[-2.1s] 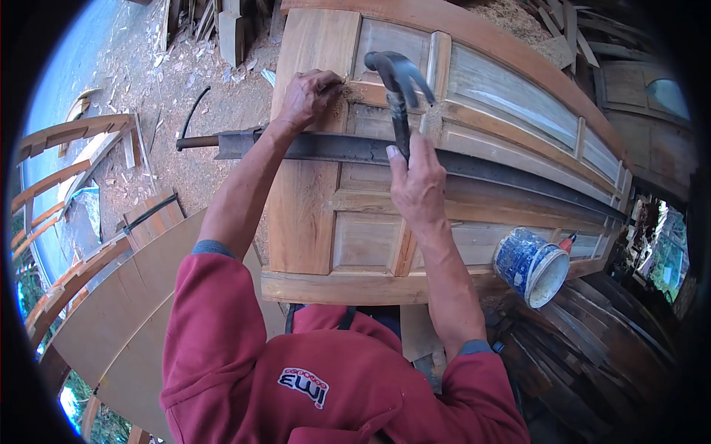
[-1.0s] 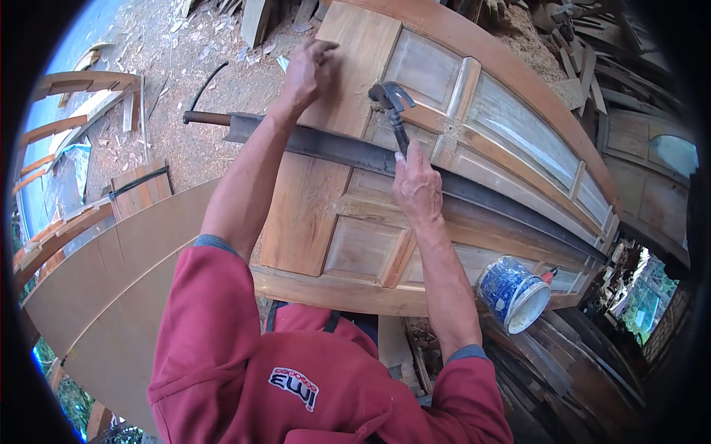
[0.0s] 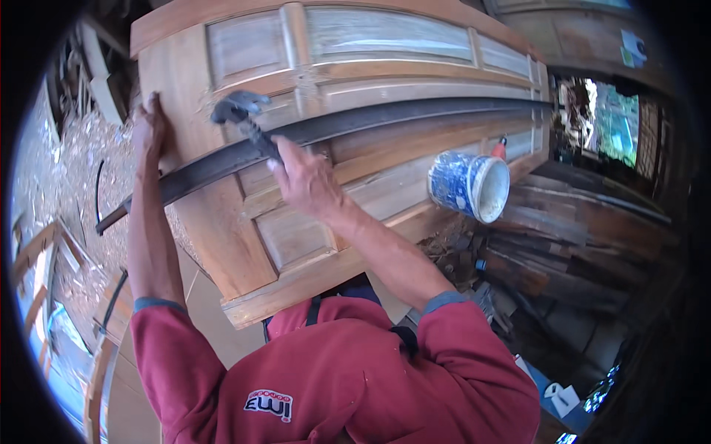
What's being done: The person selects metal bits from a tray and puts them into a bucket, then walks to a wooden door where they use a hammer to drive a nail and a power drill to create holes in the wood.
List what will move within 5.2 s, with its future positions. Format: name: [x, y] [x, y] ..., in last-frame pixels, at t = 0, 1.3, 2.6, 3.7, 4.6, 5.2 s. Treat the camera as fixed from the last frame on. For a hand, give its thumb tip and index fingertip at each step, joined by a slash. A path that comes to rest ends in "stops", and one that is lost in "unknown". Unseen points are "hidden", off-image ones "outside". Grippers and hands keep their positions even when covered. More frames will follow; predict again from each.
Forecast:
claw hammer with black handle: [252, 130] [392, 236] [344, 99] [363, 100] [353, 96] [367, 101]
left hand: [156, 93]/[144, 103] [315, 68]/[312, 65] [313, 81]/[309, 77] [314, 75]/[309, 67] [314, 79]/[309, 73] [311, 82]/[310, 78]
right hand: [273, 162]/[281, 146] [389, 262]/[391, 258] [358, 137]/[369, 115] [366, 135]/[377, 118] [356, 129]/[368, 109] [362, 134]/[377, 110]

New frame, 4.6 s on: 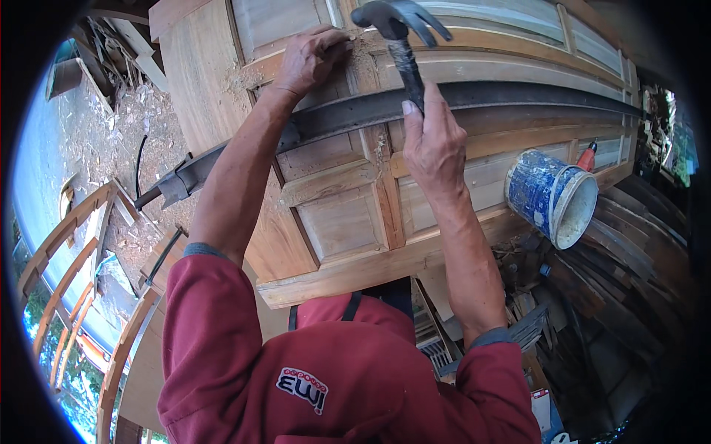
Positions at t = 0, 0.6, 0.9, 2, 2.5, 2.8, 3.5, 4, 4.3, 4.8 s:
claw hammer with black handle: [404, 62] [417, 67] [409, 72] [387, 73] [380, 69] [383, 64] [438, 206] [443, 217] stops
left hand: [351, 43]/[346, 37] [348, 47]/[347, 42] [350, 50]/[347, 42] [306, 30]/outside [305, 33]/outside [302, 32]/outside [310, 27]/[314, 14] [359, 242]/[370, 241] [345, 236]/[356, 229] [470, 291]/[465, 278]
right hand: [404, 106]/[419, 79] [411, 112]/[429, 81] [406, 118]/[420, 88] [412, 108]/[424, 75] [407, 106]/[424, 72] [405, 113]/[415, 77] [426, 234]/[437, 223] [462, 247]/[466, 241] [540, 229]/[558, 222] [559, 179]/[582, 166]

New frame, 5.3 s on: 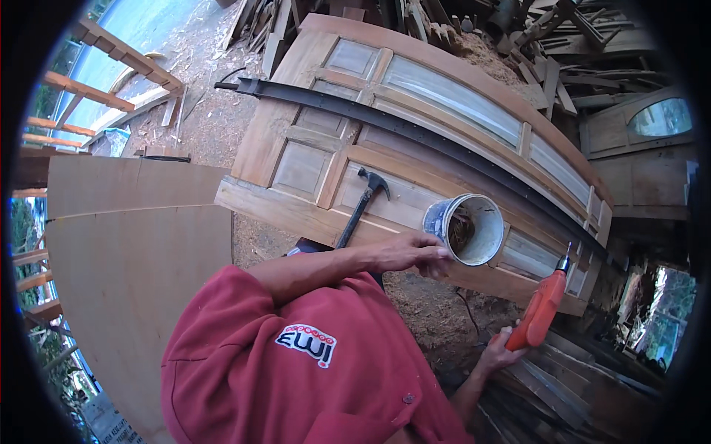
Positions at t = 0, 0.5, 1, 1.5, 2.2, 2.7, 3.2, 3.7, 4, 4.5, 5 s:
orange power drill: [541, 309] [361, 208] [333, 174] [335, 148] [337, 139] [337, 137] stops
left hand: [444, 252]/[447, 258] [374, 164]/[384, 188] [352, 163]/[351, 173] [351, 146]/[352, 157] [348, 144]/[355, 154] stops
right hand: [508, 330]/[534, 329] [366, 274]/[396, 239] [343, 231]/[364, 190] [353, 207]/[359, 158] [345, 181]/[364, 144] [343, 179]/[364, 141] [337, 179]/[358, 140] [343, 183]/[362, 149] [343, 175]/[361, 140] [342, 178]/[361, 146] [345, 173]/[359, 139]

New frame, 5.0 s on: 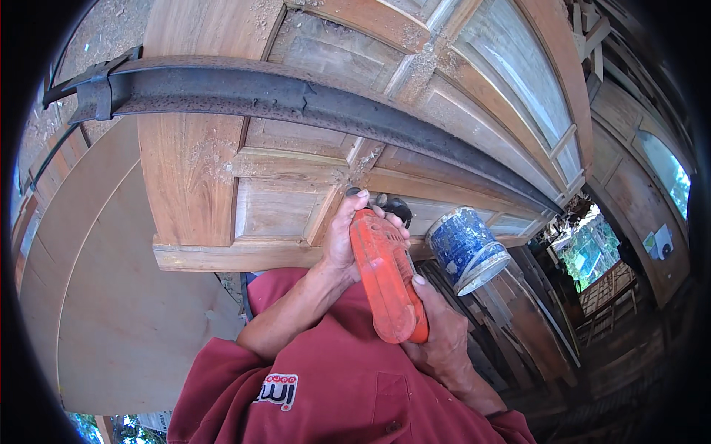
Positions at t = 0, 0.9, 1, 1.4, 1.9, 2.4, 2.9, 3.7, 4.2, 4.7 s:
orange power drill: [386, 272] [375, 268] [373, 268] [371, 248] [380, 285] [398, 291] [397, 288] [395, 285] [392, 277] [389, 269]
left hand: [359, 192]/[379, 214] [349, 190]/[371, 212] [347, 189]/[369, 212] [343, 178]/[364, 202] [352, 205]/[377, 226] [372, 208]/[393, 231] [372, 208]/[393, 230] [371, 205]/[392, 225] [366, 200]/[387, 220] [364, 195]/[384, 213]
right hand: [395, 327]/[419, 277] [399, 322]/[408, 272] [400, 322]/[407, 272] [397, 308]/[401, 257] [399, 344]/[413, 295] [405, 341]/[430, 300] [404, 337]/[428, 299] [405, 333]/[432, 289] [406, 328]/[424, 281] [408, 320]/[422, 272]

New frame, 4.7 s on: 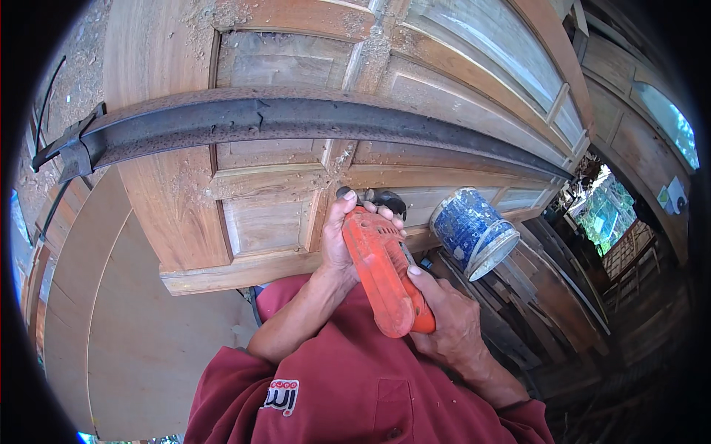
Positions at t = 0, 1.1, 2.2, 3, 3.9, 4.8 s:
orange power drill: [381, 268] [538, 202] [528, 131] [540, 126] [542, 126] [532, 106]
left hand: [346, 195]/[369, 210] [464, 74]/[510, 113] [435, 34]/[479, 58] [441, 32]/[497, 55] [440, 35]/[495, 57] [422, 25]/[476, 39]
right hand: [409, 317]/[412, 268] [522, 285]/[589, 241] [536, 219]/[593, 156] [550, 210]/[592, 157] [551, 211]/[595, 155] [554, 189]/[601, 106]

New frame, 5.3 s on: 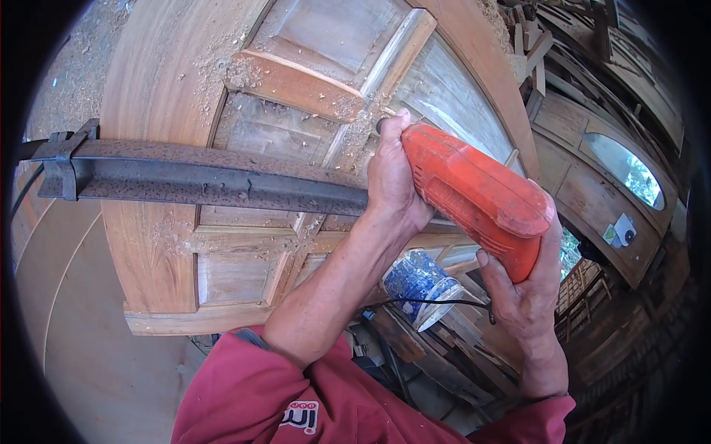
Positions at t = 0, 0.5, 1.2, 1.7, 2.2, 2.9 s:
orange power drill: [474, 191] [459, 187] [449, 178] [506, 279] [473, 343] [455, 254]
left hand: [396, 113]/[435, 127] [389, 111]/[427, 125] [381, 108]/[421, 121] [481, 166]/[512, 200] [513, 295]/[514, 312] [414, 356]/[410, 342]
right hand: [493, 250]/[538, 182] [479, 245]/[525, 175] [476, 241]/[513, 168] [493, 375]/[527, 277] [430, 387]/[479, 358] [436, 267]/[455, 263]

